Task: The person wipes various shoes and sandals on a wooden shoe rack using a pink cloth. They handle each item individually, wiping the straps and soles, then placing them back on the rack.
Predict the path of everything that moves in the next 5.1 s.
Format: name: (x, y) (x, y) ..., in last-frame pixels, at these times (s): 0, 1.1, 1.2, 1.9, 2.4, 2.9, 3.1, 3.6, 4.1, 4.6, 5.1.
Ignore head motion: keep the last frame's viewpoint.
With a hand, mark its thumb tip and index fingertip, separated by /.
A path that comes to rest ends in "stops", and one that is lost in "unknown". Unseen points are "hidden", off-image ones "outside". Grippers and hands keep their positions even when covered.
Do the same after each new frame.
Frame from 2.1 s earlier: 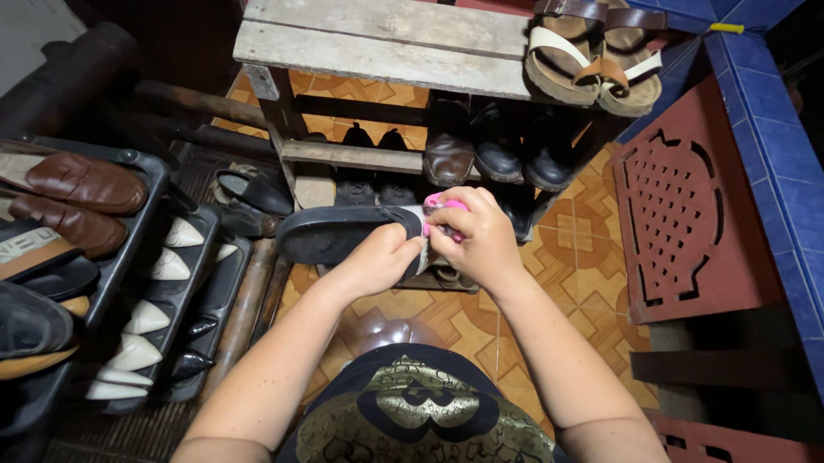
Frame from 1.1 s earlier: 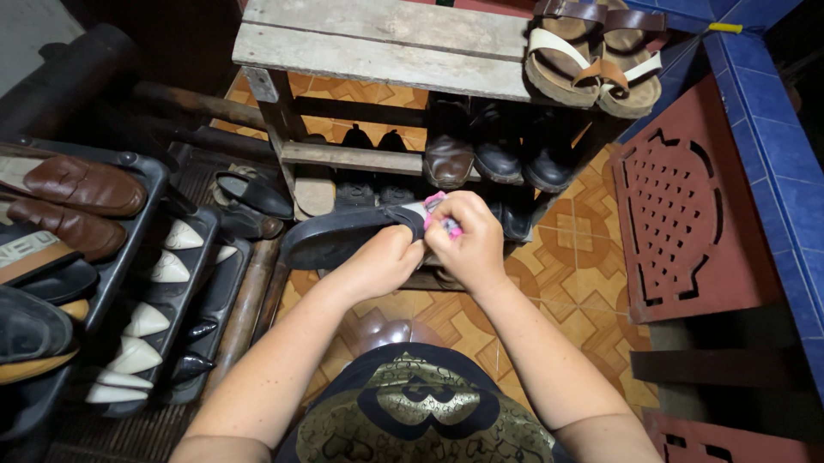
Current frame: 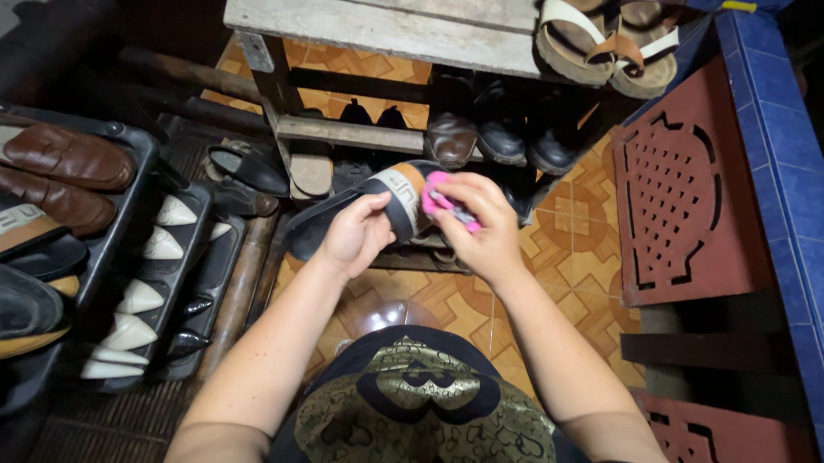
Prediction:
black slide sandal with tan and white strap: (367, 206) (389, 203) (389, 203) (388, 202) (381, 196) (361, 213) (365, 216) (353, 207) (368, 214) (363, 213) (369, 201)
pink cloth: (444, 199) (449, 223) (454, 218) (450, 201) (428, 238) (436, 186) (435, 198) (438, 248) (442, 210) (440, 260) (435, 266)
left hand: (384, 194)/(413, 188) (349, 185)/(396, 172) (348, 185)/(395, 171) (317, 180)/(378, 164) (332, 176)/(378, 167) (381, 197)/(396, 185) (378, 198)/(394, 188) (362, 193)/(374, 180) (383, 198)/(398, 188) (381, 201)/(387, 193) (404, 222)/(392, 202)
right hand: (438, 213)/(442, 191) (440, 236)/(449, 217) (446, 228)/(458, 208) (439, 216)/(454, 195) (423, 257)/(427, 240) (442, 218)/(427, 193) (440, 231)/(425, 212) (449, 270)/(441, 257) (445, 247)/(434, 227) (448, 276)/(445, 261) (434, 259)/(431, 245)

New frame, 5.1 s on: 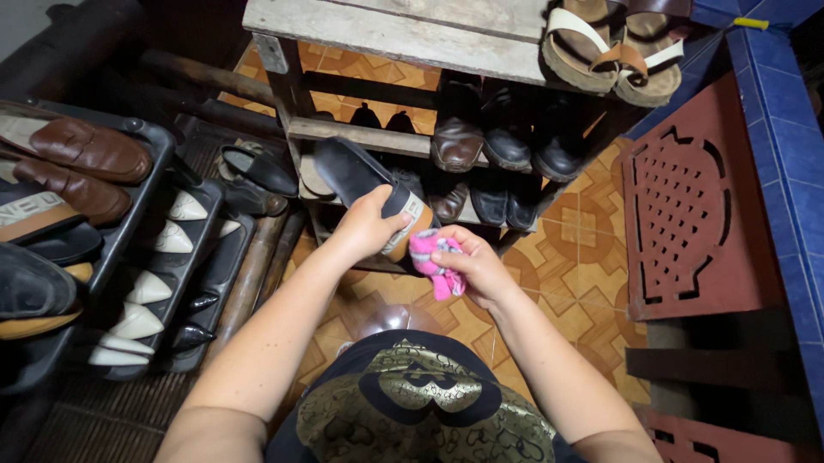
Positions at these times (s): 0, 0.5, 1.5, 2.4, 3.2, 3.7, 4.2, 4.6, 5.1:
black slide sandal with tan and white strap: (373, 195) (394, 163) (366, 153) (392, 152) (446, 119) (428, 112) (396, 110) (399, 115) (385, 101)
pink cloth: (436, 261) (428, 180) (383, 210) (446, 179) (513, 150) (449, 115) (471, 107) (419, 141) (476, 106)
left hand: (408, 217)/(396, 198) (398, 221)/(399, 193) (359, 160)/(364, 157) (406, 204)/(402, 179) (428, 159)/(409, 131) (411, 151)/(400, 133) (378, 141)/(369, 126) (385, 146)/(382, 131) (364, 127)/(358, 118)
right hand: (435, 254)/(433, 240) (426, 196)/(426, 165) (380, 214)/(381, 196) (453, 188)/(445, 173) (517, 169)/(514, 151) (446, 155)/(436, 127) (475, 140)/(463, 111) (429, 177)/(409, 155) (483, 134)/(467, 109)

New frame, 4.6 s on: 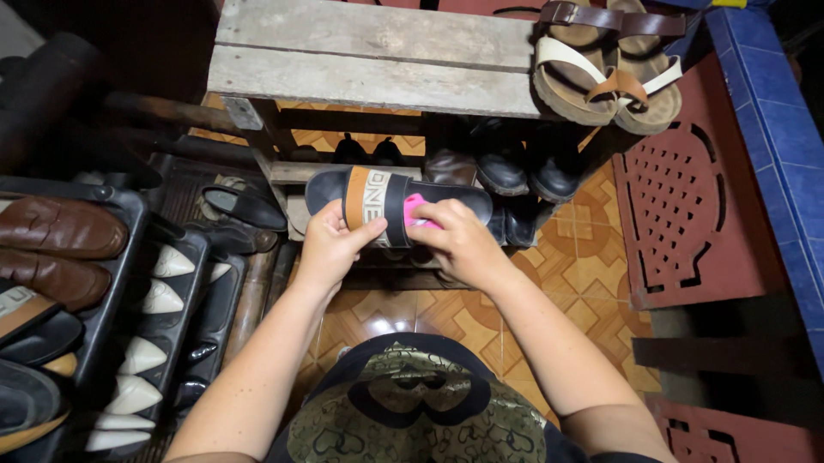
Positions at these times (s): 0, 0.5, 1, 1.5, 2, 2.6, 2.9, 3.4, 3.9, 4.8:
black slide sandal with tan and white strap: (398, 203) (385, 190) (405, 202) (387, 184) (402, 180) (447, 57) (498, 17) (503, 43) (493, 51) (493, 51)
pink cloth: (418, 212) (476, 173) (425, 189) (470, 166) (422, 191) (550, 144) (571, 136) (601, 93) (482, 107) (104, 265)
left hand: (382, 221)/(377, 203) (359, 205)/(351, 193) (384, 219)/(379, 208) (361, 204)/(357, 190) (381, 208)/(375, 183) (391, 97)/(409, 91) (474, 27)/(504, 28) (494, 43)/(539, 43) (381, 108)/(432, 103) (101, 271)/(83, 265)
right hand: (432, 247)/(410, 231) (485, 199)/(467, 179) (427, 224)/(409, 204) (479, 198)/(459, 176) (433, 228)/(410, 213) (551, 173)/(543, 148) (567, 159)/(566, 135) (594, 117)/(598, 93) (485, 127)/(481, 107) (131, 263)/(100, 263)

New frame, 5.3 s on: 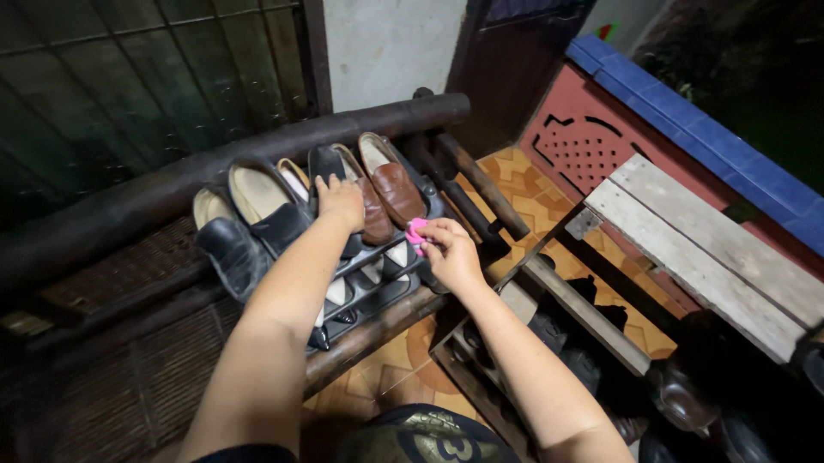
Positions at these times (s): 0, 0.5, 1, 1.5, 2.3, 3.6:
pink cloth: (417, 234) (427, 222) (532, 257) (591, 315) (711, 425) outside
black slide sandal with tan and white strap: (335, 190) (374, 179) (483, 234) (536, 285) (675, 372) (756, 458)
black leather loafer: (270, 208) (270, 208) (318, 253) (395, 335) (497, 442) (497, 442)
left hand: (358, 218)/(352, 186) (389, 181)/(378, 164) (486, 221)/(501, 209) (541, 268)/(564, 274) (675, 376)/(686, 371) outside
right hand: (425, 244)/(417, 232) (433, 234)/(432, 218) (528, 275)/(534, 259) (585, 333)/(598, 316) (700, 443)/(719, 432) outside

